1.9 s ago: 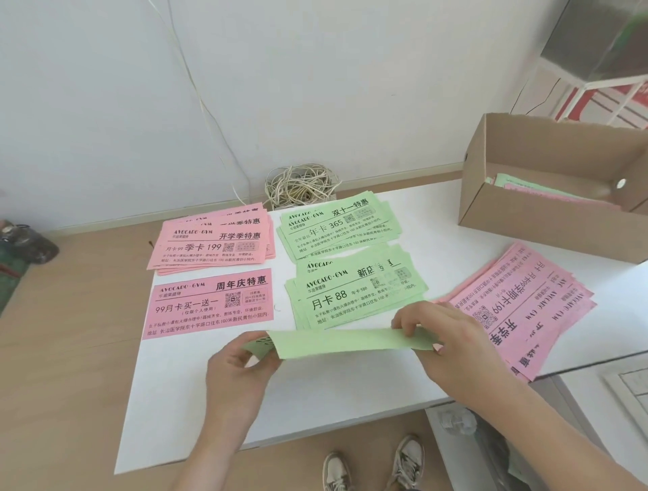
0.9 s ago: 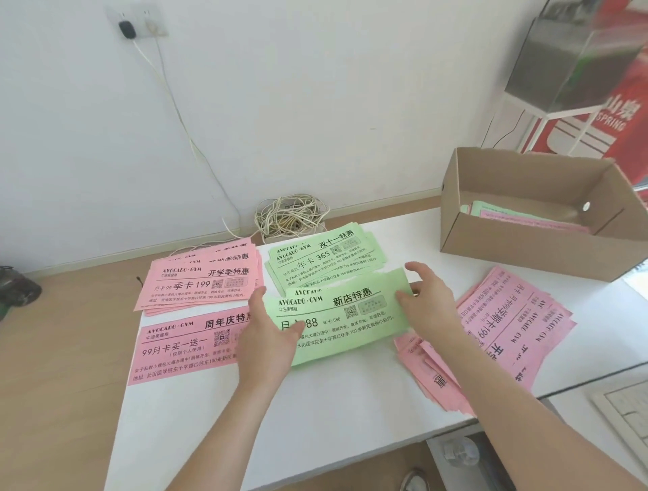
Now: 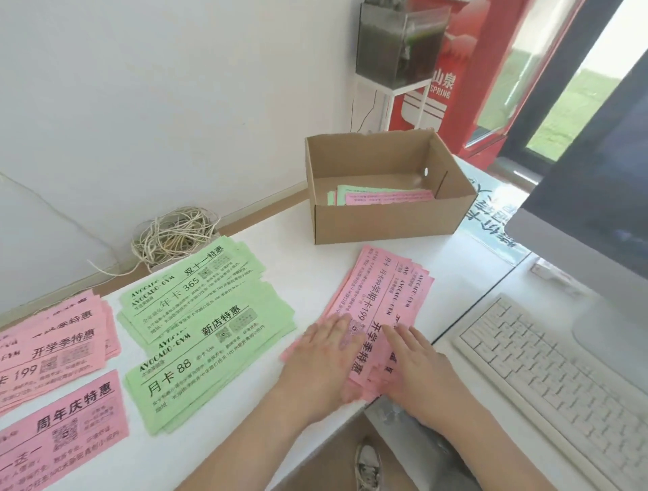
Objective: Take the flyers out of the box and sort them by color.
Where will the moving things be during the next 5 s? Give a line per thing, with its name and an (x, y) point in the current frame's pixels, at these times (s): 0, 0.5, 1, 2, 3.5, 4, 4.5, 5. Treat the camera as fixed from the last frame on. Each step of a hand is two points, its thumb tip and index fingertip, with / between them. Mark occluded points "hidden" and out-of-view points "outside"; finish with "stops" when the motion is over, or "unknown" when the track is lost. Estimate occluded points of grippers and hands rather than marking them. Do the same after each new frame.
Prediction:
pink semester-card flyers: (367, 309) (381, 300) (384, 303) (387, 298) outside (128, 478) outside outside
left hand: (367, 383)/(364, 320) (366, 358)/(361, 337) (353, 325)/(335, 342) (368, 369)/(371, 357) outside outside outside outside
right hand: (372, 374)/(380, 321) (399, 333)/(394, 312) (410, 321)/(409, 292) (377, 307)/(378, 289) (267, 325)/(258, 333) (195, 406)/(191, 398) (238, 342)/(224, 345) (240, 428)/(222, 436)

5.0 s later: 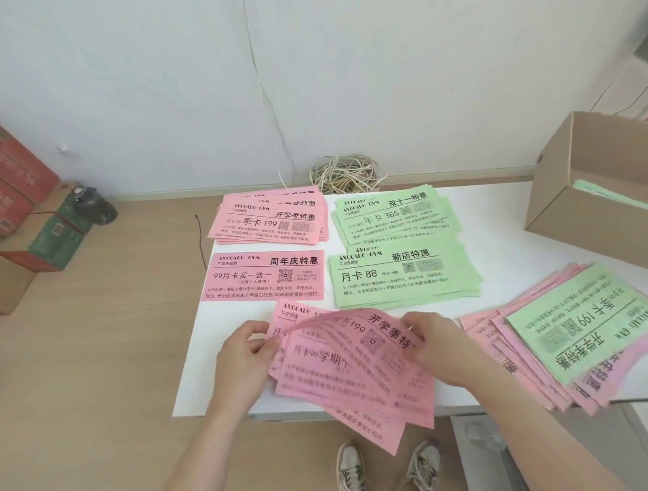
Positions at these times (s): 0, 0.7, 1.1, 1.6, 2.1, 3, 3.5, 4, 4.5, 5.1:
pink semester-card flyers: (349, 366) (325, 352) (323, 308) (323, 320) (298, 280) (278, 230) (263, 221) stops
green 199 season-card flyers: (581, 321) (581, 321) (581, 321) (581, 321) (581, 321) (581, 321) (581, 321) (625, 312) (617, 331) (642, 332)
left hand: (278, 332)/(277, 333) (275, 351)/(269, 330) (269, 324)/(254, 294) (277, 343)/(274, 323) (245, 285)/(245, 264) (274, 227)/(278, 219) (532, 330)/(547, 319) (576, 341)/(579, 334) (575, 370)/(589, 370) (603, 290)/(597, 236)
right hand: (409, 346)/(396, 342) (379, 352)/(365, 304) (389, 313)/(385, 287) (382, 327)/(377, 297) (370, 283)/(366, 264) (384, 252)/(382, 220) (572, 355)/(590, 290) (628, 353)/(634, 317) (629, 352)/(643, 328) outside

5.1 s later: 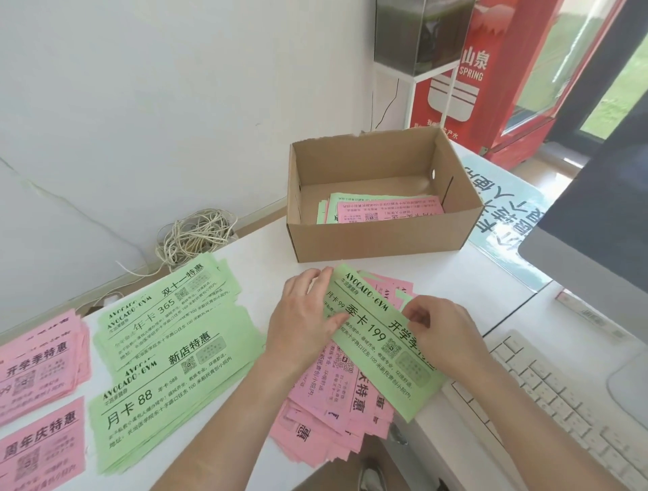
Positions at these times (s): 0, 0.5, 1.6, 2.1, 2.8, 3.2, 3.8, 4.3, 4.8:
green 199 season-card flyers: (380, 339) (379, 331) (354, 325) (357, 334) (354, 327) (361, 345) (356, 346) (341, 334) (242, 343)
left hand: (349, 307)/(327, 260) (346, 300)/(324, 270) (294, 324)/(276, 352) (220, 298)/(227, 310) (366, 349)/(353, 291) (318, 281)/(321, 293) (358, 372)/(360, 319) (301, 353)/(298, 340) (219, 365)/(193, 345)
right hand: (415, 323)/(400, 322) (418, 311)/(403, 310) (407, 288)/(417, 305) (410, 298)/(413, 303) (410, 297)/(407, 280) (420, 321)/(412, 289) (405, 320)/(391, 308) (400, 310)/(390, 295) (318, 325)/(300, 274)

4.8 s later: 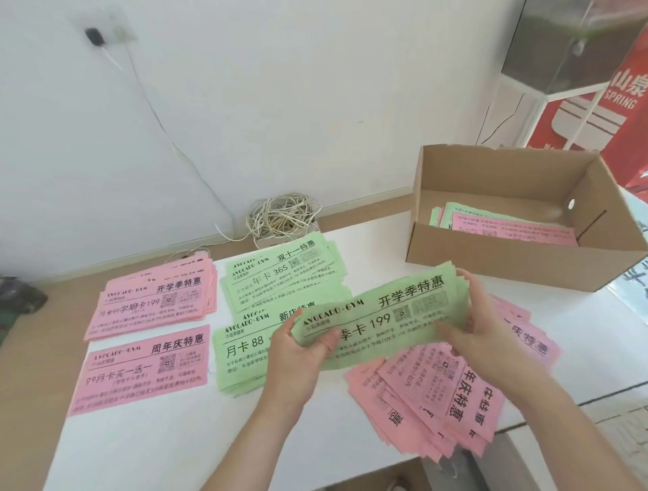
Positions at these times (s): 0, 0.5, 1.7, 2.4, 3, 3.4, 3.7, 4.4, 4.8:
green 199 season-card flyers: (380, 319) (190, 397) (384, 410) stops
pink anniversary flyers: (461, 375) (461, 375) (461, 375) (511, 342) (565, 377) (586, 389) (600, 387) (630, 399) (563, 366)
left hand: (341, 333)/(315, 309) (211, 407)/(202, 390) (291, 436)/(277, 397) (471, 344)/(500, 307) (507, 357)/(514, 345) (501, 360)/(500, 298) (504, 394)/(468, 316) (453, 318)/(468, 298) (485, 463)/(511, 367)
right hand: (438, 325)/(438, 272) (318, 386)/(303, 323) (431, 407)/(429, 349) (476, 425)/(477, 397) (567, 340)/(594, 317) (610, 376)/(616, 342) outside/(636, 369) (640, 384)/outside (554, 362)/(528, 329)

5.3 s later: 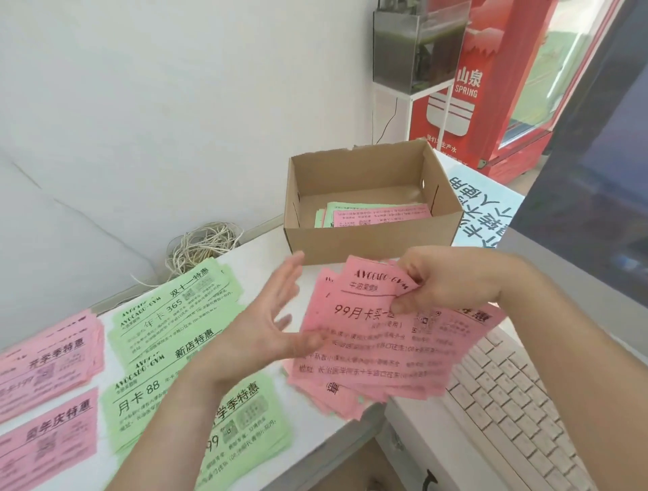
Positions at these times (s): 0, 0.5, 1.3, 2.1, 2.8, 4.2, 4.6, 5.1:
pink anniversary flyers: (385, 334) (351, 319) (364, 329) (351, 332) (356, 342) (353, 312) (354, 300) (262, 338)
left hand: (323, 335)/(306, 248) (281, 320)/(279, 312) (319, 318)/(313, 302) (312, 318)/(303, 319) (311, 334)/(344, 286) (307, 314)/(308, 302) (307, 312)/(309, 292) (184, 356)/(168, 338)
right hand: (388, 310)/(371, 315) (373, 280)/(364, 282) (426, 257)/(390, 280) (392, 311)/(405, 295) (399, 321)/(395, 318) (393, 311)/(398, 266) (394, 297)/(401, 265) (294, 325)/(279, 300)

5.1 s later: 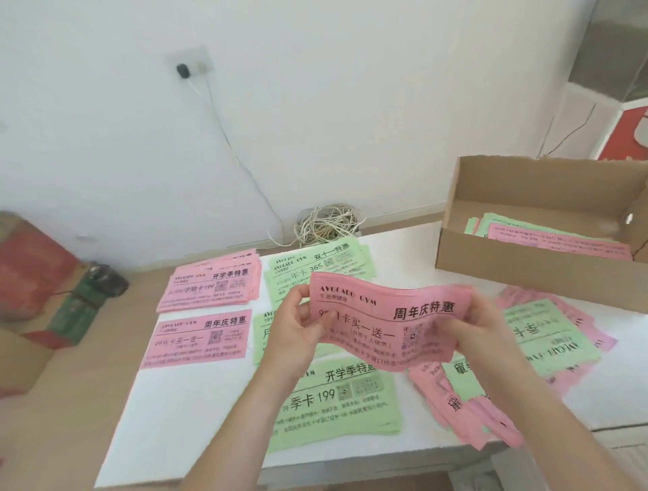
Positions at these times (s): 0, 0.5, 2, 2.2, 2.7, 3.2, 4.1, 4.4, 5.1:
pink anniversary flyers: (385, 324) (222, 358) (207, 340) stops
green 199 season-card flyers: (526, 342) (526, 342) (526, 342) (526, 342) (508, 348) (515, 327) (487, 341) (478, 352) (483, 347)
left hand: (336, 314)/(328, 294) (130, 382)/(127, 369) (290, 357)/(306, 348) (396, 372)/(411, 357) (485, 395)/(480, 332) (474, 363)/(481, 323) (429, 305)/(431, 307) (428, 311)/(407, 327) (418, 314)/(415, 320)
right hand: (439, 325)/(432, 297) (234, 350)/(214, 334) (379, 369)/(397, 315) (459, 389)/(477, 335) (530, 385)/(510, 346) (510, 345)/(539, 340) (557, 357)/(549, 339) (543, 336)/(541, 337) (556, 330)/(564, 341)

